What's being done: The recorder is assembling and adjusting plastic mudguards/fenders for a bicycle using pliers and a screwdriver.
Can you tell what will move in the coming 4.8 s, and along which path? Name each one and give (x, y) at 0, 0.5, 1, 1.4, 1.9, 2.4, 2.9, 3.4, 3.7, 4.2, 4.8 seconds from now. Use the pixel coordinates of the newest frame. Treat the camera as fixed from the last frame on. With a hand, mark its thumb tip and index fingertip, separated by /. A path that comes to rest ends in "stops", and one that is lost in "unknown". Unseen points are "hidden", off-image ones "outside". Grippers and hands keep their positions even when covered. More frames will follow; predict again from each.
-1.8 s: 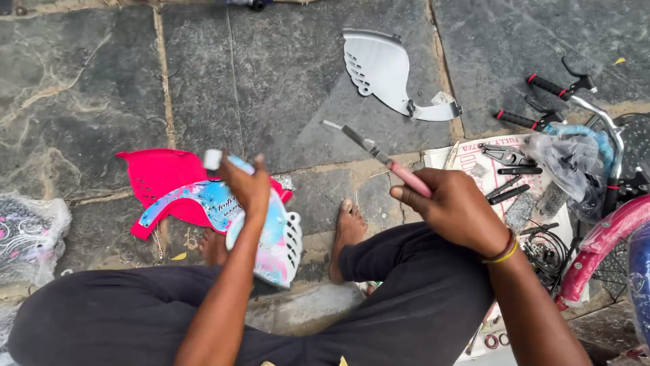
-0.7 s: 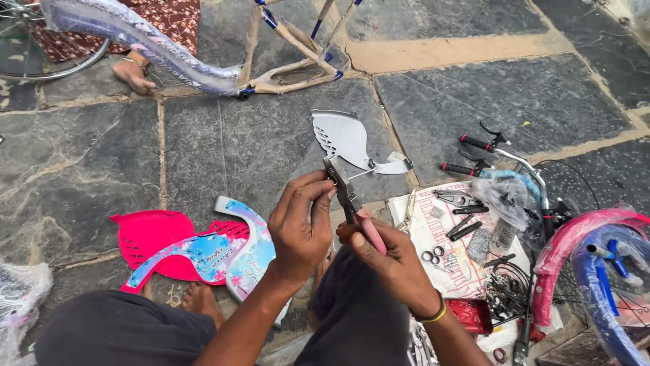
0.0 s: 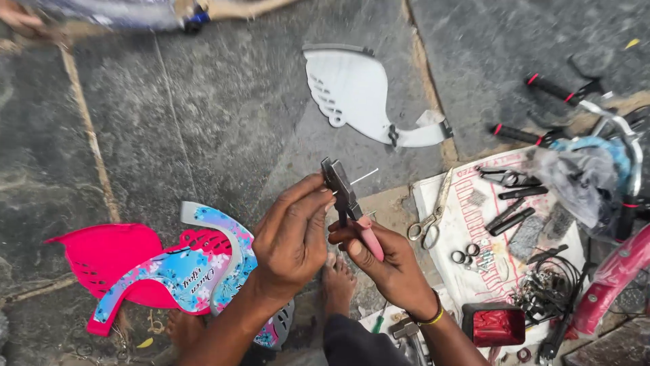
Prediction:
pink-handled pliers: (352, 208) (359, 210) (393, 219) (393, 208) (363, 180) (428, 219) (251, 267) (168, 286) (162, 284) (164, 278) (166, 257)
grey chain guard with blue floral print: (355, 94) (355, 94) (354, 103) (288, 165) (285, 176) (281, 138) (159, 298) (158, 296) (151, 310) (150, 302) (162, 329)
small clear zip bag: (394, 135) (394, 135) (394, 135) (348, 160) (347, 182) (334, 196) stops
left hand: (322, 196)/(321, 189) (346, 189)/(345, 184) (346, 144)/(346, 119) (316, 185)/(320, 154) (315, 197)/(324, 167) (291, 161)/(283, 147) (96, 308)/(86, 260) (107, 300)/(107, 305) (105, 310)/(110, 323) (66, 303)/(85, 283) (111, 303)/(96, 298)
right hand: (350, 247)/(335, 236) (348, 233)/(351, 230) (377, 235)/(376, 239) (377, 223)/(377, 226) (355, 199)/(362, 195) (396, 236)/(404, 236) (261, 302)/(276, 266) (205, 294)/(195, 276) (198, 294)/(193, 276) (196, 293)/(191, 273) (208, 268)/(189, 249)

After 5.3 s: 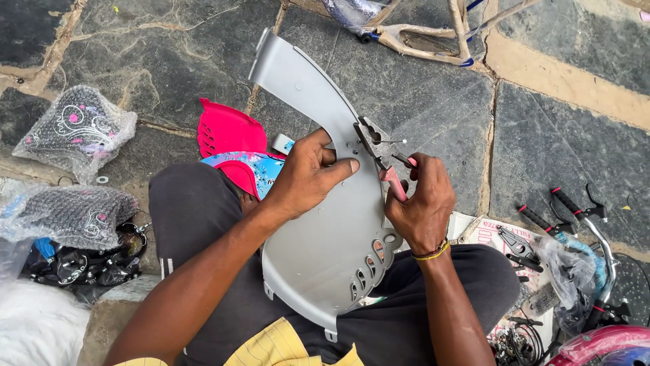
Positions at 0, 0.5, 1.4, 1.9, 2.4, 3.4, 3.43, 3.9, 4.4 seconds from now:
pink-handled pliers: (384, 161) (386, 161) (359, 173) (368, 187) (370, 182) (355, 166) (354, 164) (351, 163) (355, 144)
grey chain guard with blue floral print: (330, 208) (330, 210) (335, 227) (340, 206) (350, 195) (333, 184) (334, 185) (330, 178) (344, 168)
left hand: (354, 165)/(344, 160) (351, 168)/(338, 164) (345, 181)/(346, 166) (344, 144)/(338, 171) (346, 138)/(330, 169) (364, 166)/(332, 166) (361, 165)/(331, 166) (354, 156)/(333, 158) (341, 116)/(343, 112)
right hand: (398, 182)/(411, 161) (395, 180)/(405, 163) (376, 190)/(388, 174) (376, 203)/(393, 196) (379, 205)/(392, 189) (361, 194)/(371, 181) (359, 194)/(370, 181) (353, 182)/(365, 174) (359, 171)/(359, 164)

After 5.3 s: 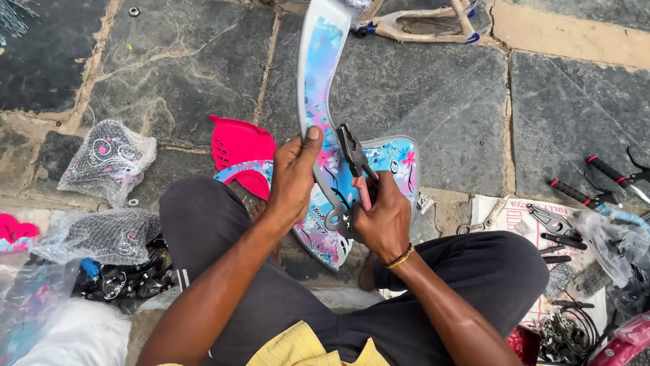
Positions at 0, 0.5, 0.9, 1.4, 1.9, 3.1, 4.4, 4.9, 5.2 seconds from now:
pink-handled pliers: (357, 168) (361, 169) (356, 169) (342, 170) (354, 170) (375, 175) (369, 177) (359, 177) (361, 176)
grey chain guard with blue floral print: (340, 163) (333, 165) (325, 168) (325, 163) (335, 179) (332, 170) (337, 182) (341, 188) (342, 188)
left hand: (311, 133)/(317, 156) (314, 137)/(320, 165) (311, 138)/(317, 165) (340, 161)/(327, 151) (322, 140)/(332, 133) (292, 125)/(309, 131) (302, 143)/(314, 149) (323, 163)/(331, 149) (328, 166)/(334, 149)
right hand: (363, 196)/(367, 179) (364, 195)/(368, 177) (361, 192)/(367, 177) (348, 191)/(360, 179) (359, 187)/(373, 175) (377, 203)/(382, 186) (373, 204)/(378, 185) (365, 202)/(372, 180) (364, 200)/(373, 180)

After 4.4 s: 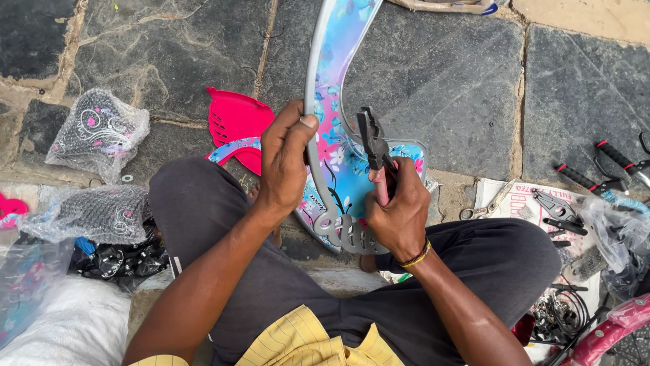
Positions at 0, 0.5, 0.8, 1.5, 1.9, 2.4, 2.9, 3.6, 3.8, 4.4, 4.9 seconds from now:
pink-handled pliers: (377, 158) (368, 157) (369, 157) (350, 157) (360, 147) (394, 137) (381, 138) (437, 225) (425, 225) (445, 235) (445, 235)
grey chain guard with blue floral print: (345, 163) (348, 170) (350, 170) (347, 155) (350, 168) (351, 159) (360, 161) (320, 136) (305, 128) (340, 148) (356, 139)
small clear zip bag: (432, 186) (432, 186) (432, 186) (432, 186) (432, 186) (432, 186) (432, 186) (432, 186) (432, 186) (431, 185) (610, 232)
left hand: (309, 118)/(321, 125) (330, 141)/(339, 126) (336, 145)/(343, 126) (368, 159)/(355, 143) (347, 151)/(350, 109) (326, 119)/(329, 93) (351, 137)/(356, 104) (272, 112)/(271, 104) (234, 106)/(244, 101) (284, 152)/(278, 158) (534, 235)/(534, 208)
right hand: (379, 186)/(387, 167) (371, 185)/(381, 161) (371, 183)/(382, 162) (353, 176)/(374, 165) (368, 165)/(381, 154) (390, 169)/(398, 153) (383, 171)/(391, 151) (426, 245)/(433, 244) (410, 243)/(415, 244) (419, 183)/(422, 183) (570, 253)/(579, 215)

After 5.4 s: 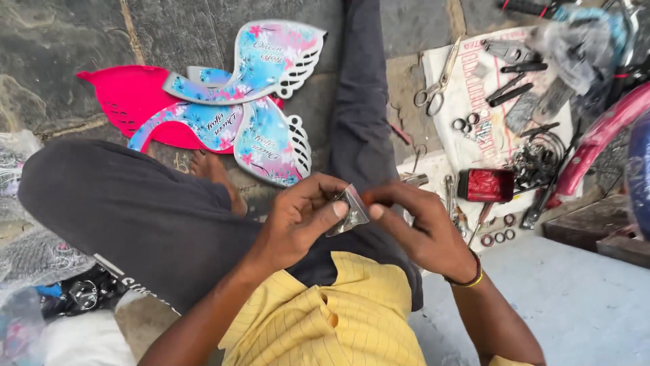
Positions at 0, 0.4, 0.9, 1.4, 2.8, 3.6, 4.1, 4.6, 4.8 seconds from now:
small clear zip bag: (348, 211) (349, 208) (343, 189) (347, 205) (366, 181) (395, 106) stops
black metal clamps with screws: hidden hidden hidden hidden (365, 182) (349, 192) (325, 197) (296, 200) (295, 211)
left hand: (341, 204)/(349, 192) (342, 198)/(342, 182) (341, 207)/(342, 209) (338, 209)/(336, 214) (326, 161)/(350, 169) (319, 160)/(345, 166) (308, 171)/(346, 176) (350, 184)/(370, 180) (364, 197)/(385, 193)
right hand: (381, 205)/(373, 193) (358, 220)/(358, 218) (348, 216)/(352, 212) (360, 215)/(361, 213) (356, 191)/(358, 184) (369, 194)/(374, 178) (342, 212)/(349, 201) (354, 180)/(341, 174) (358, 181)/(350, 178)

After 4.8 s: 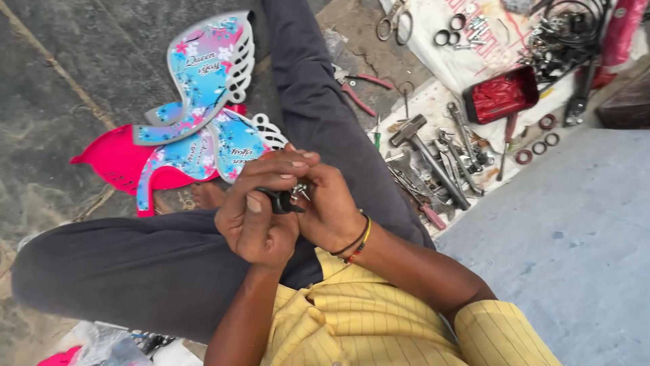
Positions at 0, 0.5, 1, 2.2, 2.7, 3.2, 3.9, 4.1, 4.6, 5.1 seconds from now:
grey chain guard with blue floral print: (241, 144) (241, 144) (241, 144) (241, 144) (241, 144) (241, 144) (241, 144) (241, 144) (238, 127) (233, 101)
grey chain guard with blue floral print: (203, 76) (203, 76) (203, 76) (203, 76) (203, 76) (203, 76) (227, 88) (193, 134) (152, 161) (158, 157)
black metal clamps with screws: (286, 197) (238, 175) hidden (447, 83) stops
left hand: (254, 195)/(287, 177) (235, 178)/(254, 170) (247, 157)/(252, 138) (248, 181)/(248, 180) (249, 180)/(249, 179) (192, 122)/(181, 127) (144, 126)/(138, 140) (107, 138)/(77, 133) (122, 160)/(112, 155) (102, 164)/(95, 167)
right hand: (297, 159)/(282, 161) (296, 173)/(279, 180) (342, 107)/(341, 104) (407, 15)/(408, 8) (381, 12)/(387, 17) (394, 38)/(396, 31) (219, 9)/(221, 3) outside (192, 110)/(187, 99) (216, 104)/(232, 92)

